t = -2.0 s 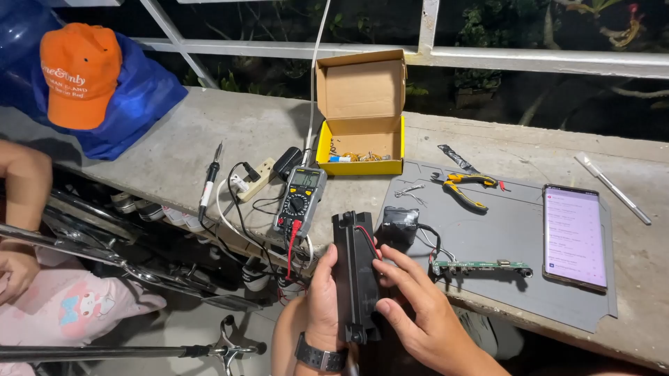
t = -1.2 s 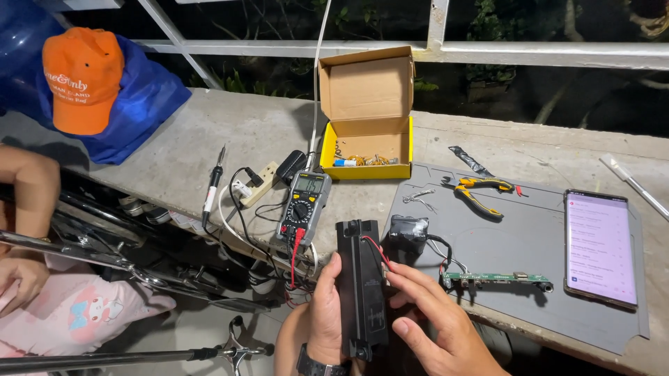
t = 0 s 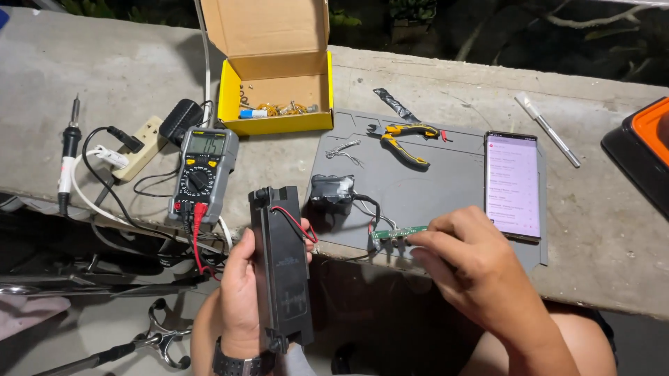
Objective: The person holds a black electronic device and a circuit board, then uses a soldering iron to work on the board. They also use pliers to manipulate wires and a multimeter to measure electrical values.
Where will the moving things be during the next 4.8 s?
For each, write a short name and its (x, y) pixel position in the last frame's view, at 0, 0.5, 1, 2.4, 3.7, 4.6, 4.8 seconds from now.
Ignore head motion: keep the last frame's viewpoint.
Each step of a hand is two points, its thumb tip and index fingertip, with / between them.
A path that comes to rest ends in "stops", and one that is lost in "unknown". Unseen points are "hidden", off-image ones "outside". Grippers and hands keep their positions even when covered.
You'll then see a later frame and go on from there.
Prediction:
right hand: (418, 252)/(412, 239) (406, 243)/(403, 239) (406, 238)/(401, 238) (411, 238)/(397, 240) (396, 244)/(396, 243) (394, 246)/(403, 248) (392, 248)/(404, 251)

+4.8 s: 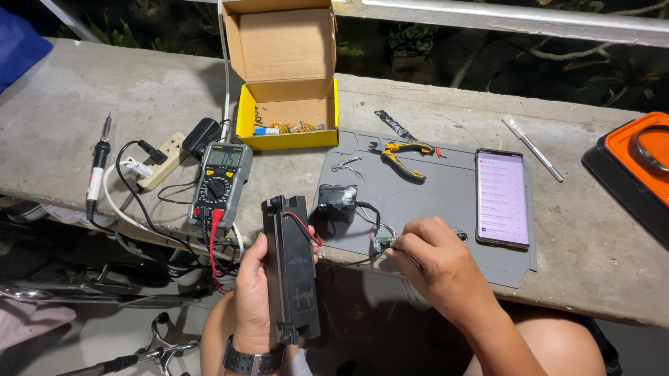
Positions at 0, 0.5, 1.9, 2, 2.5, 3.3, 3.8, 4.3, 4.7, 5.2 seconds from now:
left hand: (264, 235)/(302, 225) (264, 235)/(303, 225) (257, 236)/(295, 224) (254, 236)/(292, 224) (249, 237)/(281, 221) (250, 237)/(284, 226) (253, 239)/(299, 230) (275, 249)/(288, 229) (283, 255)/(285, 230) (275, 252)/(279, 230)
right hand: (391, 251)/(402, 254) (399, 246)/(393, 243) (426, 243)/(412, 238) (422, 242)/(412, 240) (413, 251)/(407, 243) (408, 245)/(408, 243) (406, 249)/(407, 244) stops

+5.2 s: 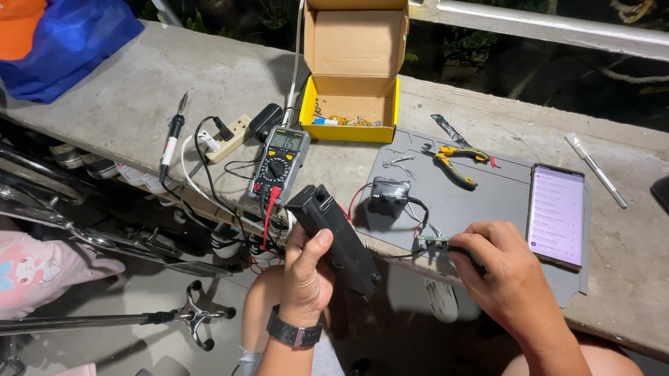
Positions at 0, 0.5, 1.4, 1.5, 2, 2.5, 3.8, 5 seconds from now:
black rectangular speaker module: (336, 242) (327, 250) (330, 248) (330, 248) (330, 248) (336, 248) (347, 250) (348, 250)
left hand: (327, 232)/(331, 213) (290, 219)/(327, 215) (295, 218)/(333, 213) (294, 219)/(332, 213) (294, 219)/(331, 213) (306, 225)/(315, 210) (318, 231)/(326, 214) (320, 228)/(332, 209)
right hand: (454, 253)/(455, 244) (455, 255)/(454, 245) (460, 244)/(458, 246) (460, 243)/(459, 246) (463, 252)/(456, 245) (461, 245)/(459, 246) (457, 246)/(464, 249) (450, 247)/(467, 254)

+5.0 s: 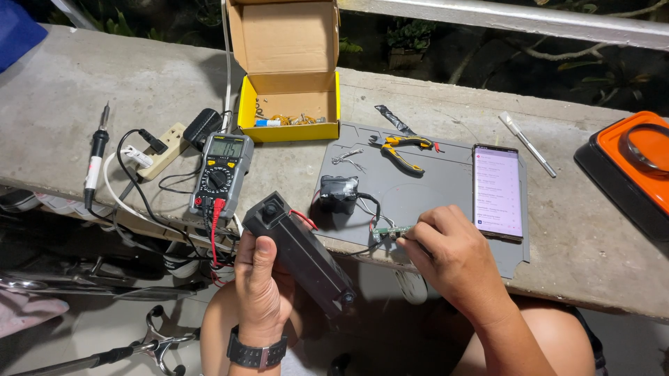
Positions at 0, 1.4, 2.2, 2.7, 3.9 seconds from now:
black rectangular speaker module: (300, 256) (302, 256) (314, 256) (308, 266) (307, 266)
left hand: (266, 238)/(280, 215) (271, 239)/(283, 224) (277, 244)/(294, 223) (292, 246)/(280, 231) (256, 242)/(270, 229)
right hand: (403, 237)/(419, 243) (352, 299)/(352, 263) (335, 303)/(333, 249) (332, 291)/(324, 251) (334, 285)/(315, 252)

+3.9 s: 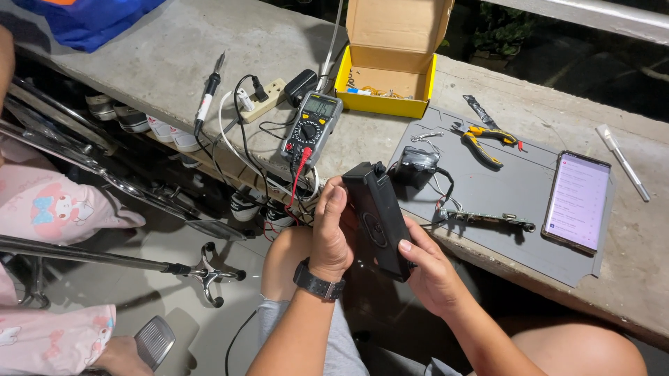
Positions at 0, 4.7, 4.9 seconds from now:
black rectangular speaker module: (376, 221) (348, 221) (367, 225)
left hand: (340, 188)/(350, 182) (308, 189)/(319, 187) (322, 186)/(345, 213)
right hand: (399, 243)/(383, 213) outside/(618, 191) outside/(635, 187)

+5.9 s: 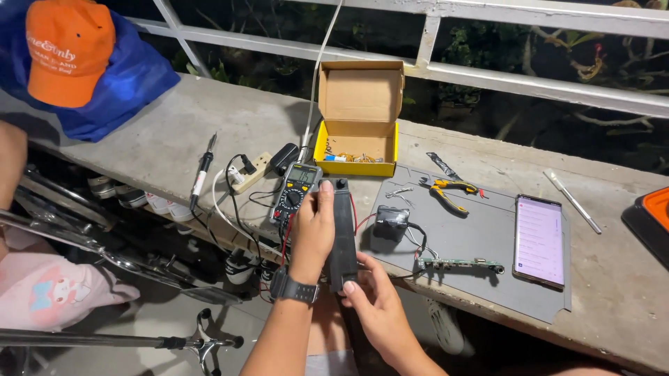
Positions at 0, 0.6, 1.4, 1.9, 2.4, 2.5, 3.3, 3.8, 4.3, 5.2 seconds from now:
black rectangular speaker module: (341, 235) (334, 218) (339, 211) stops
left hand: (326, 184)/(332, 203) (343, 229)/(317, 207) (355, 231)/(330, 204) (350, 248)/(329, 217) (404, 288)/(401, 272) (408, 289)/(407, 271) (416, 275)/(412, 257) (421, 266)/(426, 261) stops
right hand: (348, 284)/(353, 255) (343, 274)/(348, 252) (392, 322)/(386, 294) (394, 330)/(385, 312) (510, 334)/(499, 323) (522, 329)/(510, 315) (494, 301)/(491, 288) (493, 291)/(488, 280) (504, 282)/(511, 264) (500, 279)/(503, 267)

